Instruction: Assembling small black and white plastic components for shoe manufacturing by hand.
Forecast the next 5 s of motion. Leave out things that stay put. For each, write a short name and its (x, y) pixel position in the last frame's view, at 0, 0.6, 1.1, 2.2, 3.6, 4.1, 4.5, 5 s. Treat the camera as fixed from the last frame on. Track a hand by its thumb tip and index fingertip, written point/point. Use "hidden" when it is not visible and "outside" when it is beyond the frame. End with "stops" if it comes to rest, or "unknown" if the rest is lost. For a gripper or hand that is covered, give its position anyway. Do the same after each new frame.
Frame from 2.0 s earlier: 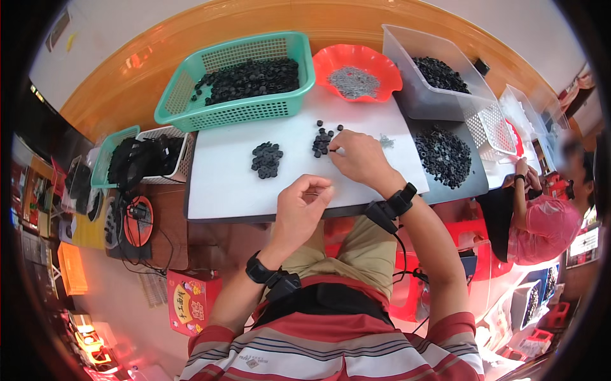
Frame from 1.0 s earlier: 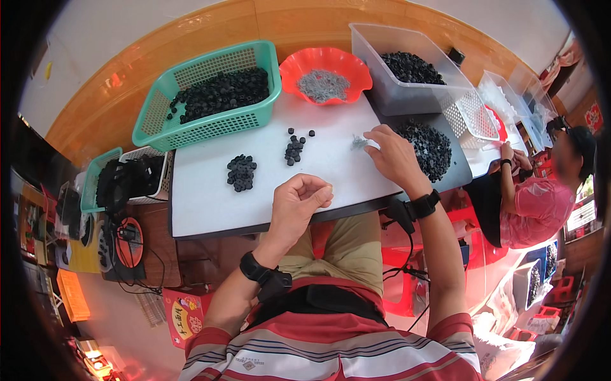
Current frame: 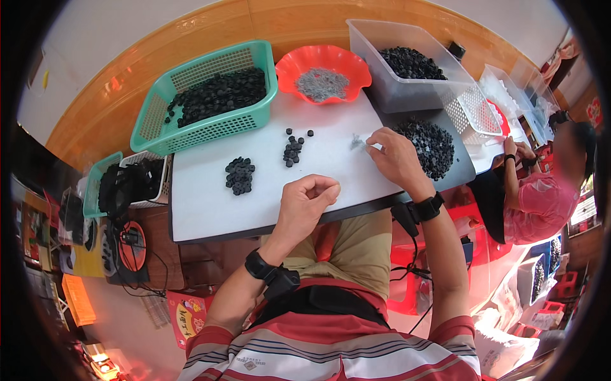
left hand: (337, 189)/(337, 187) (351, 170)/(349, 169) unknown
right hand: (372, 150)/(371, 145) (373, 154)/(371, 149) (372, 154)/(371, 150) (371, 164)/(368, 162) (366, 187)/(369, 179) (363, 185)/(362, 179) (364, 186)/(364, 179) (368, 192)/(368, 187)

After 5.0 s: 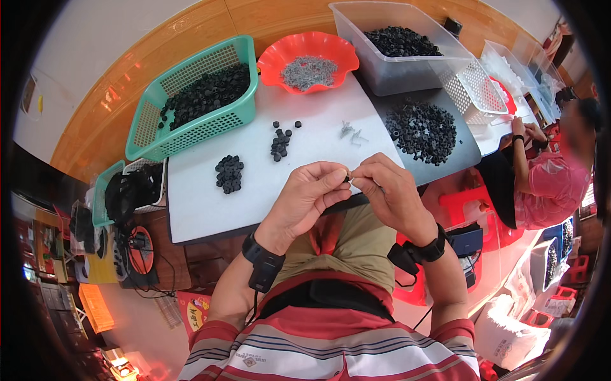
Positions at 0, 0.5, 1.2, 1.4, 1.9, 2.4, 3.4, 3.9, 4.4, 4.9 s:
small black plastic wheel: (347, 179) (347, 183) (354, 198) (354, 198) hidden hidden hidden hidden hidden hidden
thin metal pin: (350, 179) (351, 182) (349, 184) (348, 185) (347, 187) hidden hidden (328, 178) (329, 177) (332, 172)
left hand: (336, 171)/(343, 171) (338, 177)/(344, 176) (341, 180)/(347, 180) (340, 182)/(346, 180) (340, 191)/(344, 188) (331, 185)/(333, 174) (326, 182)/(327, 176) (326, 184)/(326, 178) (328, 183)/(328, 176) (331, 179)/(333, 172)
right hand: (358, 183)/(358, 177) (359, 188)/(359, 183) (353, 189)/(352, 183) (354, 187)/(353, 180) (353, 193)/(349, 182) (351, 154)/(345, 144) (391, 70)/(387, 50) (395, 71)/(388, 64) (397, 59)/(395, 53) (395, 49)/(407, 47)

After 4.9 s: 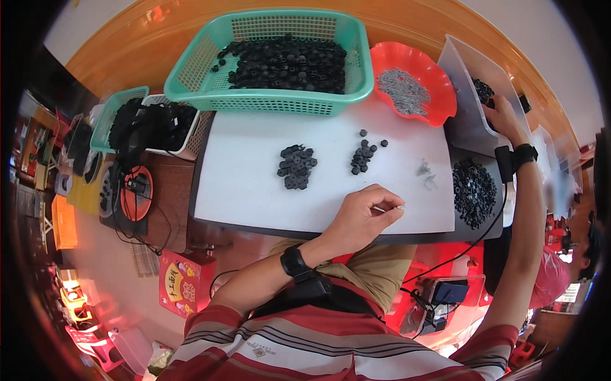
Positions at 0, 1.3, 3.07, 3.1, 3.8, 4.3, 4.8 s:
handful of black plastic caps: (490, 103) hidden hidden hidden (385, 136) (383, 141) (384, 147)
left hand: (400, 214)/(400, 206) (393, 213)/(393, 205) (391, 209)/(390, 201) (391, 208)/(390, 201) (393, 205)/(391, 197) stops
right hand: (480, 107)/(489, 110) (464, 120)/(466, 117) (386, 137)/(397, 138) (386, 136)/(396, 138) (378, 136)/(386, 136) (376, 144)/(382, 139) (380, 152)/(382, 141)

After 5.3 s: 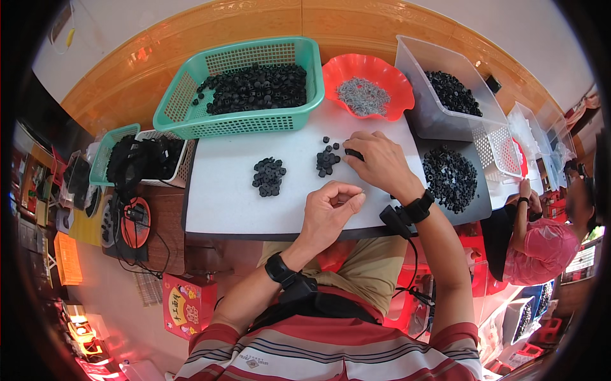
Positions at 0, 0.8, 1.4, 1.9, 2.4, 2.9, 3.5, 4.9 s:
round black plastic cap: hidden (393, 194) (387, 189) hidden hidden hidden hidden (377, 181)
left hand: (361, 198)/(359, 192) (361, 196)/(359, 192) (363, 199)/(359, 195) (360, 197)/(360, 193) (376, 186)/(371, 184) (381, 188)/(376, 178) (382, 190)/(368, 183) (361, 201)/(358, 189)
right hand: (350, 160)/(350, 149) (383, 148)/(383, 136) (385, 194)/(388, 185) (386, 182)/(385, 177) (392, 176)/(391, 169) (384, 182)/(383, 180) (381, 176)/(384, 170) (383, 186)/(381, 177)

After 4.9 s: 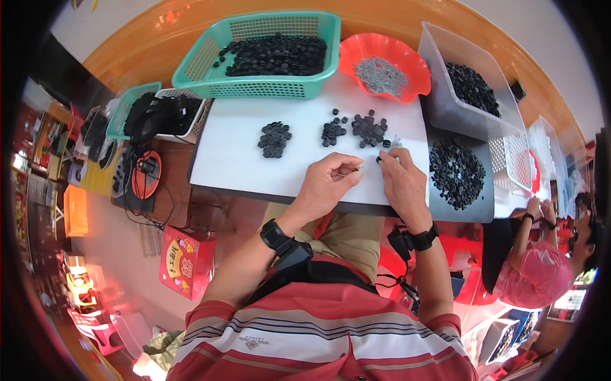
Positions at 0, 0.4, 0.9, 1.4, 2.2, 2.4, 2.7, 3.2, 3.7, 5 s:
small black plastic wheel: hidden hidden hidden hidden hidden hidden (362, 170) (367, 179) (374, 181) (400, 186)
thin metal pin: hidden hidden hidden hidden hidden hidden (353, 182) hidden hidden (394, 182)
right hand: (385, 166)/(384, 157) (401, 164)/(402, 154) (385, 176)/(390, 164) (408, 165)/(408, 157) (379, 168)/(381, 160) (377, 174)/(379, 163) (364, 185)/(371, 171) (364, 188)/(371, 176) (369, 189)/(379, 178) (395, 190)/(401, 185)

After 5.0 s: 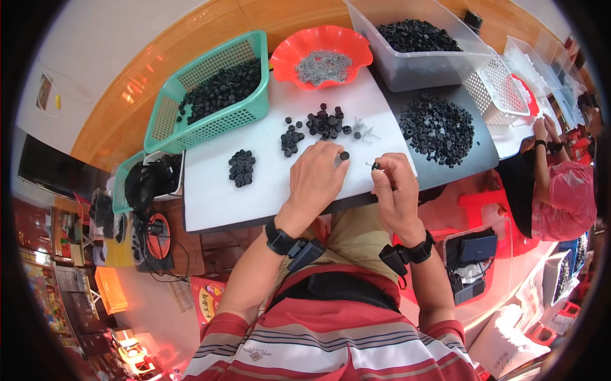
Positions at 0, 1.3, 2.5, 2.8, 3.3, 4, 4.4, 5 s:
small black plastic wheel: (377, 166) (370, 163) (359, 178) (356, 180) (360, 182) hidden hidden hidden
round black plastic cap: (344, 155) (354, 169) (352, 175) (350, 176) (356, 178) (360, 181) (362, 186) (369, 192)
left hand: (344, 163)/(338, 151) (352, 174)/(353, 162) (342, 177)/(348, 165) (341, 179)/(349, 167) (344, 180)/(353, 171) (349, 182)/(357, 173) (352, 188)/(359, 181) (359, 196)/(365, 189)
right hand: (372, 172)/(378, 164) (369, 169)/(368, 158) (357, 184)/(360, 170) (355, 187)/(358, 174) (359, 188)/(363, 173) (361, 191)/(365, 177) (362, 194)/(367, 182) (366, 200)/(374, 190)

